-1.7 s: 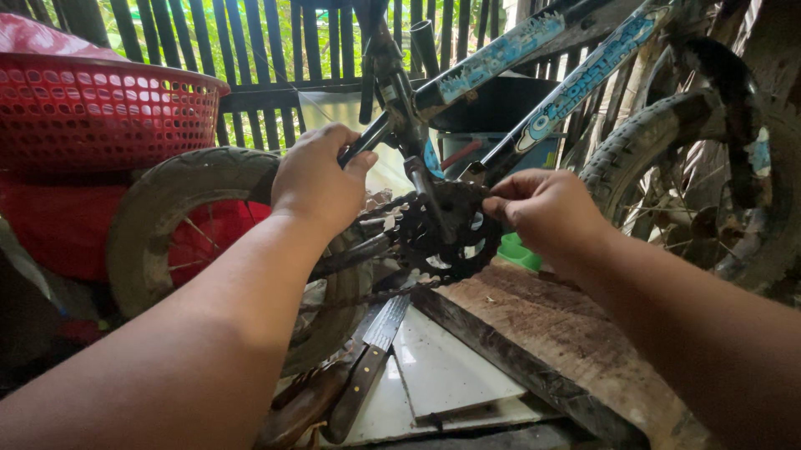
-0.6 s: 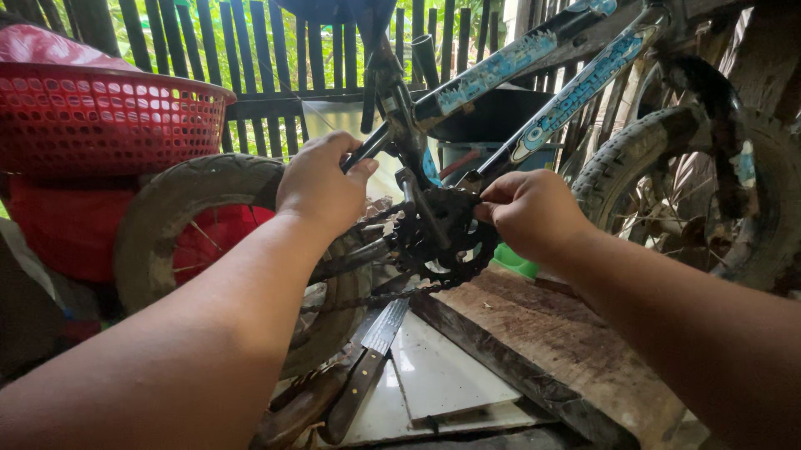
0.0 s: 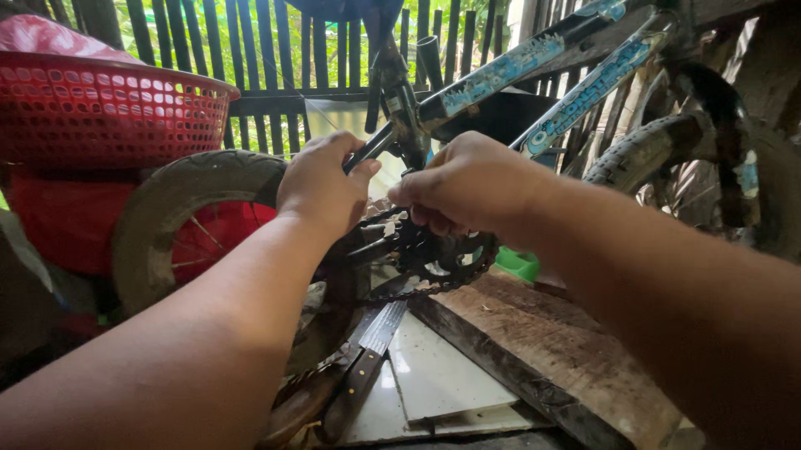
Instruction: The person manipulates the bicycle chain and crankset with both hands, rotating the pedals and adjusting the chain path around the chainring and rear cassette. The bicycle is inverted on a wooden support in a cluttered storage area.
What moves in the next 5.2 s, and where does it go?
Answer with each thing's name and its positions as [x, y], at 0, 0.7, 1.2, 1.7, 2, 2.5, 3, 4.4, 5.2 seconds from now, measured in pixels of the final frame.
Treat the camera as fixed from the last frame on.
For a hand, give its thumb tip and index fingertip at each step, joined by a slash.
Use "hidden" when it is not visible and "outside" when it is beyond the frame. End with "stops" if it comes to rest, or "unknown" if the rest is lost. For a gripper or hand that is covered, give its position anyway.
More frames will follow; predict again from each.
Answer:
small blue and black bicycle: [425, 156] [417, 164] [420, 168] [436, 188] [432, 185] [435, 186] [432, 186] stops
bicycle chain: [394, 296] [388, 300] [378, 303] [360, 294] [349, 299] [381, 296] [389, 295] [381, 315] [379, 330]
black crankset with chainring: [448, 246] [437, 256] [421, 275] [455, 239] [455, 235] [452, 233] [449, 233] stops
right hand: [386, 191]/[416, 218] [404, 184]/[415, 211] [354, 222]/[386, 255] [376, 320]/[398, 326] [388, 330]/[405, 344] [498, 332]/[507, 345] [533, 218]/[550, 228] [501, 310]/[521, 333] [492, 316]/[517, 342]

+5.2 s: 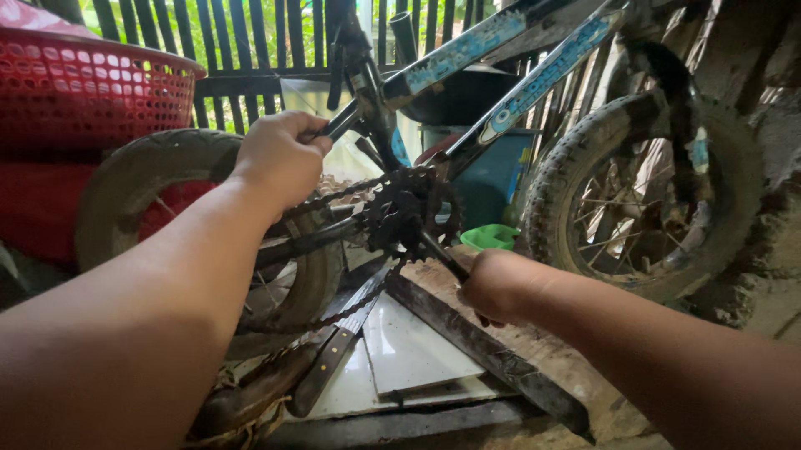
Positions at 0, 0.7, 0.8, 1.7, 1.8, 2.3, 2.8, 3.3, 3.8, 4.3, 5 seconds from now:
bicycle chain: [350, 310] [347, 316] [346, 317] [336, 321] [333, 322] [338, 324] [343, 320] [343, 320] [343, 321] [344, 318] [345, 301]
left hand: [331, 143]/[328, 128] [328, 144]/[321, 128] [328, 145]/[323, 130] [186, 270]/[169, 247] [183, 265]/[175, 249] [179, 262]/[185, 260] [313, 208]/[310, 187] [356, 221]/[351, 198] [352, 210]/[347, 200] [358, 198]/[347, 191] [365, 201]/[352, 197]
right hand: [461, 293]/[484, 317] [461, 295]/[485, 309] [456, 294]/[483, 315] [456, 288]/[496, 317] [454, 286]/[499, 315] [455, 288]/[492, 321] [456, 285]/[496, 322] [462, 284]/[491, 297] [436, 196]/[471, 199] [433, 202]/[458, 203] [446, 176]/[448, 162]

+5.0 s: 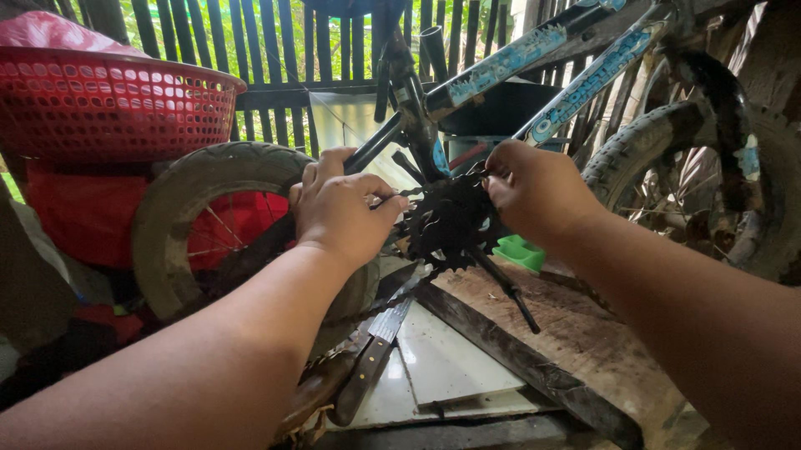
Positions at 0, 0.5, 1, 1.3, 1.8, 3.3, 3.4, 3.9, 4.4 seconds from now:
bicycle chain: [386, 304] [386, 302] [381, 291] [382, 283] [386, 283] [392, 268] [394, 271] [401, 282] [411, 280]
left hand: [405, 205]/[392, 201] [403, 209]/[390, 205] [399, 205]/[388, 198] [399, 204]/[388, 195] [400, 202]/[389, 196] [393, 208]/[380, 199] [393, 207]/[379, 197] [399, 210]/[385, 199] [389, 228]/[374, 192]
right hand: [487, 182]/[489, 169] [489, 201]/[494, 178] [497, 204]/[497, 192] [504, 206]/[495, 192] [497, 223]/[504, 221] [508, 216]/[509, 207] [512, 217]/[509, 208] [512, 231]/[509, 224] [491, 190]/[493, 162]

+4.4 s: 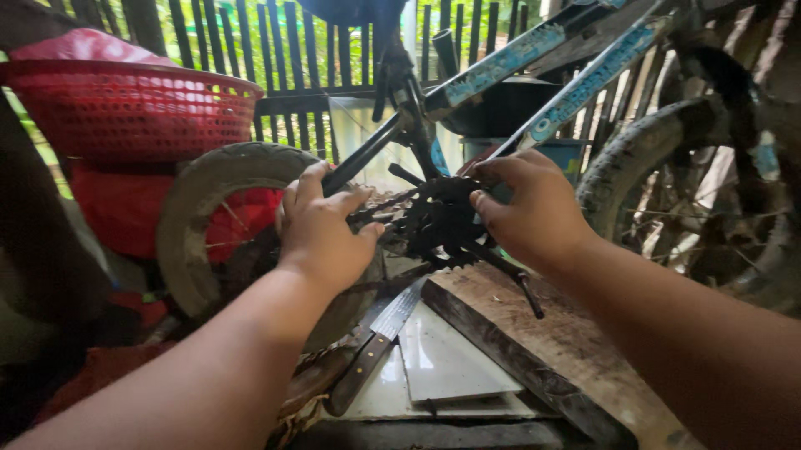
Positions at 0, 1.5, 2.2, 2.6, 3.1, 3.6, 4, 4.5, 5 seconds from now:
small blue and black bicycle: [432, 172] [445, 156] [437, 148] stops
black crankset with chainring: [451, 222] [482, 249] [461, 258] [456, 265] [451, 254] stops
left hand: [380, 231]/[368, 197] [313, 223]/[312, 224] [317, 239]/[307, 220] [309, 263]/[300, 204] [301, 266]/[302, 204] [303, 268]/[299, 202] [303, 271]/[299, 204] stops
right hand: [476, 195]/[479, 168] [422, 213]/[411, 206] [418, 214]/[411, 202] [410, 214]/[412, 211] [409, 209]/[415, 206] [409, 209]/[411, 206] [410, 216]/[412, 215] stops

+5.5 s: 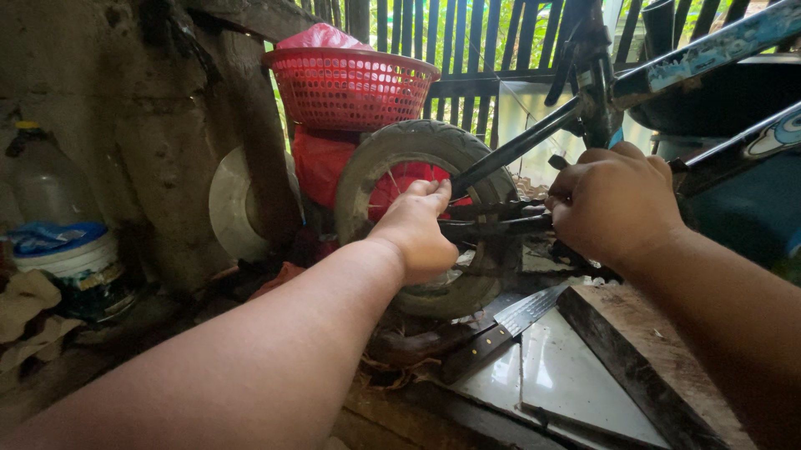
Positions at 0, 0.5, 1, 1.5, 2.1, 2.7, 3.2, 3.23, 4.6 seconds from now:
small blue and black bicycle: [601, 140] [601, 139] [597, 145] [596, 144] [593, 140] [592, 151] [591, 164] [593, 164] [603, 146]
bicycle chain: [526, 271] [523, 273] [518, 274] [515, 269] [513, 267] [523, 278] [525, 278] [524, 278] [547, 280]
black crankset with chainring: [595, 265] [592, 262] [593, 266] [590, 268] [585, 264] [605, 242] [615, 232] [614, 232] [623, 238]
left hand: [437, 242]/[443, 179] [436, 244]/[442, 180] [436, 244]/[441, 181] [439, 248]/[441, 179] [448, 251]/[439, 178] [437, 243]/[439, 182] [488, 223]/[484, 182] [495, 219]/[492, 181] [607, 186]/[599, 179]
right hand: [561, 204]/[557, 204] [557, 201]/[556, 201] [554, 203]/[556, 198] [559, 211]/[556, 205] [553, 211]/[555, 207] [590, 187]/[600, 167] [696, 214]/[704, 199] [697, 216]/[705, 201] [676, 255]/[689, 257]

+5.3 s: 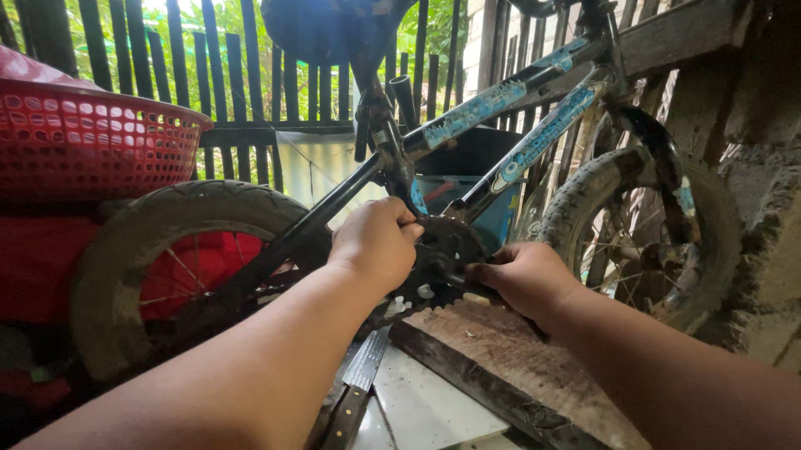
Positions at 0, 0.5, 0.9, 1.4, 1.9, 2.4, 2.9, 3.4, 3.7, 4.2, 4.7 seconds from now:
small blue and black bicycle: [411, 198] [402, 189] stops

